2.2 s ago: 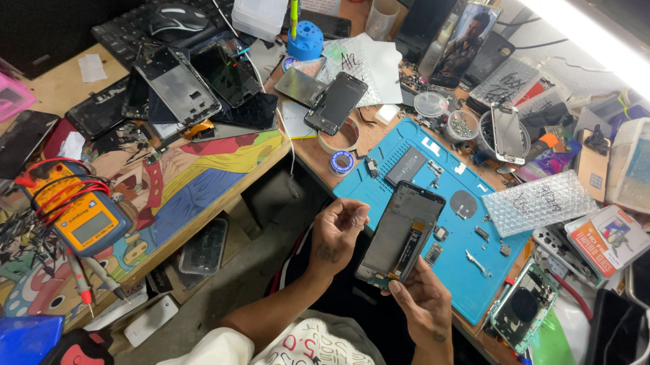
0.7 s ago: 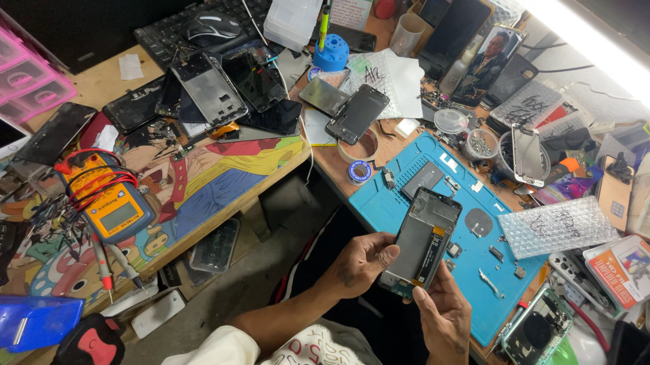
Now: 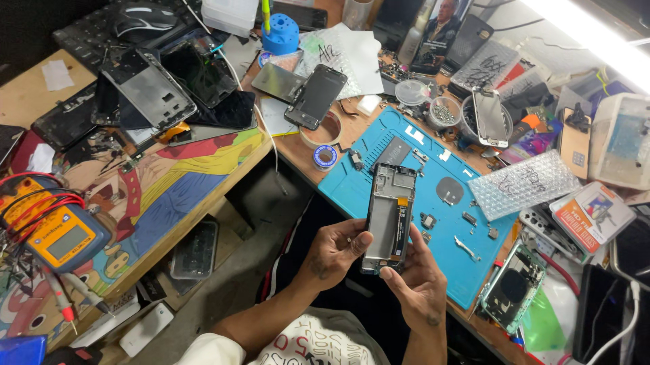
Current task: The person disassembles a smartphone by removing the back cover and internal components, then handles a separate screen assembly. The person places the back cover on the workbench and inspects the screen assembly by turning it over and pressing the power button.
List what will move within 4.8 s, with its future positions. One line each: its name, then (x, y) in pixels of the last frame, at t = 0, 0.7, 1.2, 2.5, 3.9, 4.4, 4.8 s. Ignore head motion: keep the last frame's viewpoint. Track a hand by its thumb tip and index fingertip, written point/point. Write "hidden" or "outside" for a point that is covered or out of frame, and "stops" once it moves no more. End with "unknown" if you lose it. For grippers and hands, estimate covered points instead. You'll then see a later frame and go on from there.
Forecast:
black smartphone screen assembly: (389, 219) (398, 227) (414, 234) (406, 245) (378, 219) stops
left hand: (370, 236)/(382, 224) (393, 269)/(393, 237) (366, 238)/(376, 231) (389, 257)/(378, 201) (361, 220)/(356, 178) (364, 217)/(360, 176) (363, 222)/(363, 181)
right hand: (384, 269)/(410, 226) (390, 289)/(399, 232) (452, 273)/(387, 239) (441, 276)/(391, 256) (414, 261)/(394, 248) (413, 259)/(398, 246) (405, 261)/(392, 250)

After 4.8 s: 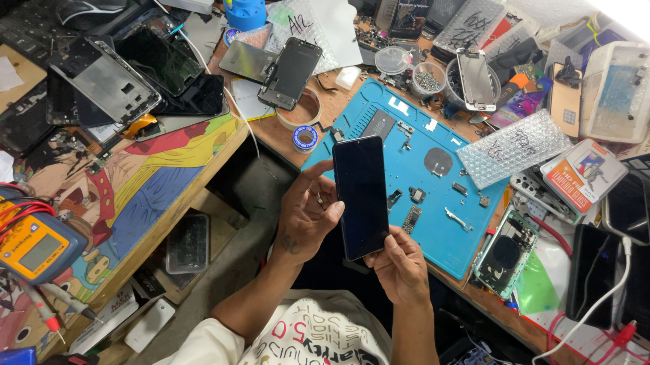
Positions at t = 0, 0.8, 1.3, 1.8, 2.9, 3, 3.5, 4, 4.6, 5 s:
black smartphone screen assembly: (361, 198) (361, 200) (343, 214) (328, 213) stops
left hand: (342, 205)/(336, 162) (337, 215)/(332, 174) (325, 241)/(324, 192) (310, 234)/(304, 185) (300, 229)/(293, 184) (300, 229)/(292, 184) (299, 225)/(290, 184) (302, 227)/(296, 184) (307, 227)/(299, 181) (309, 227)/(298, 178)
right hand: (391, 238)/(378, 228) (372, 243)/(368, 230) (352, 246)/(342, 231) (344, 248)/(334, 235) (343, 250)/(336, 239) (343, 251)/(336, 240) (345, 252)/(340, 236) stops

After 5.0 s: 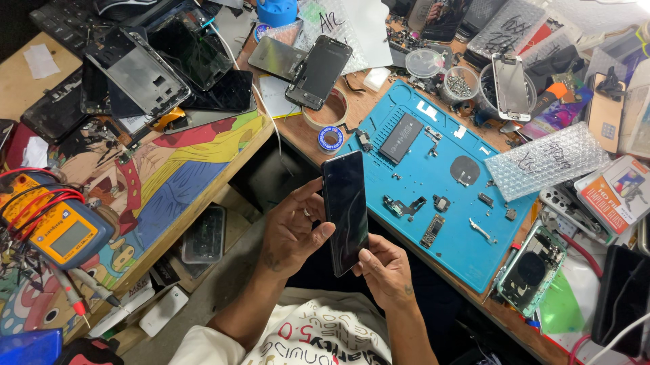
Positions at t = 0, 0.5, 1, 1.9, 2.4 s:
black smartphone screen assembly: (345, 213) (346, 210) (354, 206) (350, 205) (402, 193)
left hand: (331, 229)/(323, 178) (333, 220)/(323, 172) (337, 207)/(329, 165) (332, 211)/(327, 168) (353, 208)/(355, 192)
right hand: (364, 251)/(356, 237) (371, 250)/(357, 238) (390, 249)/(369, 235) (380, 249)/(366, 236) (402, 247)/(398, 228)

